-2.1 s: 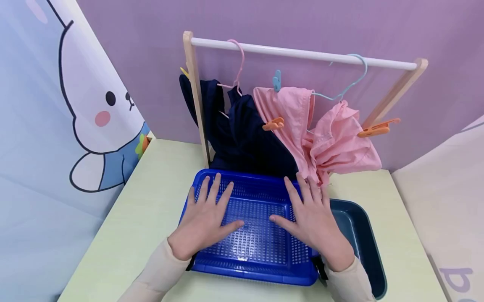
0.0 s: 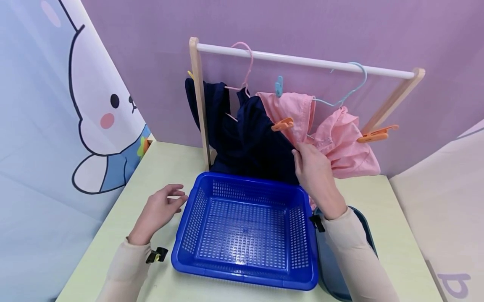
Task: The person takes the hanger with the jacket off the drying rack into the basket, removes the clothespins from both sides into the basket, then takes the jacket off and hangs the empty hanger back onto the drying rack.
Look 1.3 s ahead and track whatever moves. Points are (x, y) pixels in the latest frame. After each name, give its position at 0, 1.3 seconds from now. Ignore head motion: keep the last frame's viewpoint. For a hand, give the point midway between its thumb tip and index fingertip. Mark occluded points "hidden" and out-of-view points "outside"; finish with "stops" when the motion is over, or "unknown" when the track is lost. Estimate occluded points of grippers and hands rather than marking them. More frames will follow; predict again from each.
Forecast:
navy jacket: (250, 137) (278, 150)
pink hanger: (246, 86) (303, 105)
orange clothespin: (283, 125) (352, 151)
yellow clothespin: (190, 75) (226, 88)
left hand: (182, 193) (186, 172)
right hand: (293, 153) (359, 172)

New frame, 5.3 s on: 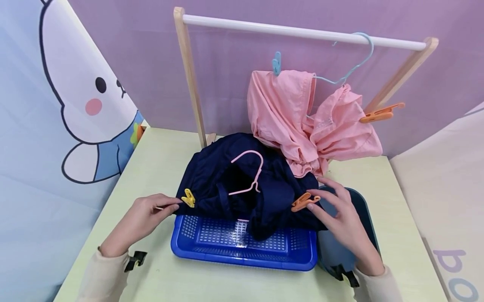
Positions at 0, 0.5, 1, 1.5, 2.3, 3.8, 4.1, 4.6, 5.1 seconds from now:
navy jacket: (248, 185) (248, 184) (248, 185) (249, 184) (249, 184) (248, 185) (238, 182) (261, 183) (259, 183)
orange clothespin: (304, 201) (304, 202) (304, 204) (319, 204) (341, 201) hidden (326, 207) stops
right hand: (308, 202) (308, 202) (310, 205) (324, 205) (343, 203) (294, 191) (243, 193) (190, 192) (183, 194)

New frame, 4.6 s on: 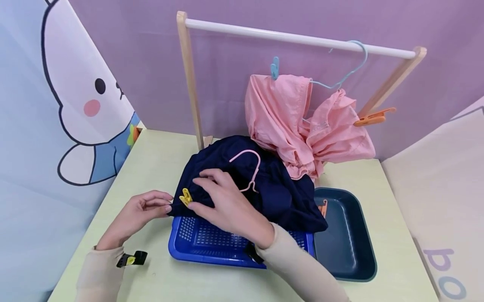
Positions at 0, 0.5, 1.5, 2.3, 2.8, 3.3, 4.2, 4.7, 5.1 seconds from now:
navy jacket: (259, 185) (256, 185) (257, 185) (237, 182) (248, 185) stops
yellow clothespin: (186, 197) (185, 196) (185, 194) (246, 196) (308, 192) (335, 204) (336, 215) (330, 226) (330, 226)
right hand: (190, 194) (182, 195) (180, 196) (244, 196) (309, 190) (338, 203) (344, 214) (329, 208) (310, 213)

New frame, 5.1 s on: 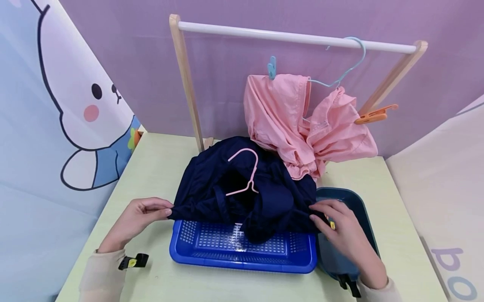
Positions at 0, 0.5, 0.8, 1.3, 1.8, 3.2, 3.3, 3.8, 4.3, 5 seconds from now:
pink hanger: (250, 184) (251, 183) (252, 183) (250, 180) (250, 181) (244, 184) (245, 184) (245, 183) (244, 185) (229, 181)
right hand: (311, 215) (305, 218) (305, 218) (306, 214) (306, 213) (288, 207) (281, 206) (279, 205) (285, 208) (304, 207)

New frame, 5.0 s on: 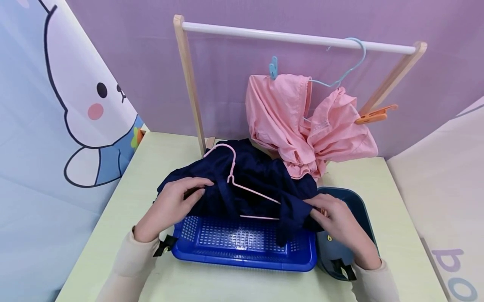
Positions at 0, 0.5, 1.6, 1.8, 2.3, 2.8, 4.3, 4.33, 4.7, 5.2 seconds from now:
navy jacket: (245, 191) (243, 188) (244, 182) (247, 184) (247, 190) (242, 193) (253, 193) (253, 193) (250, 193) (243, 201)
pink hanger: (231, 179) (216, 171) (209, 160) (212, 164) (220, 168) (232, 174) (307, 180) (310, 180) (329, 185) (340, 180)
left hand: (206, 188) (192, 183) (189, 177) (192, 178) (197, 181) (209, 186) (242, 194) (242, 194) (233, 194) (202, 195)
right hand: (304, 206) (313, 207) (294, 216) (285, 221) (285, 211) (261, 187) (308, 188) (311, 188) (333, 191) (343, 187)

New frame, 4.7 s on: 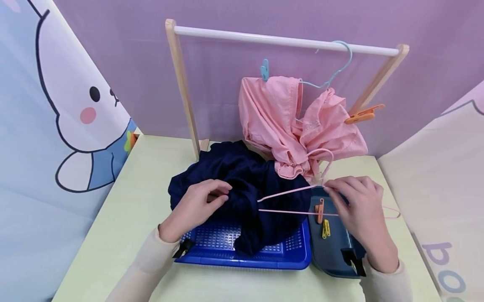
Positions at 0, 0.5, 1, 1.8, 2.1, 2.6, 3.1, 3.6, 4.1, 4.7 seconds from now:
navy jacket: (245, 193) (238, 201) stops
pink hanger: (321, 183) (331, 178) (314, 165) (290, 124) (277, 108) (250, 74) (217, 64) (208, 72) (206, 76) (204, 76)
left hand: (228, 195) (197, 196) (171, 209) (171, 227) stops
right hand: (324, 188) (334, 185) (318, 170) (291, 129) (281, 112) (256, 82) (223, 73) (214, 81) (218, 93) (265, 133)

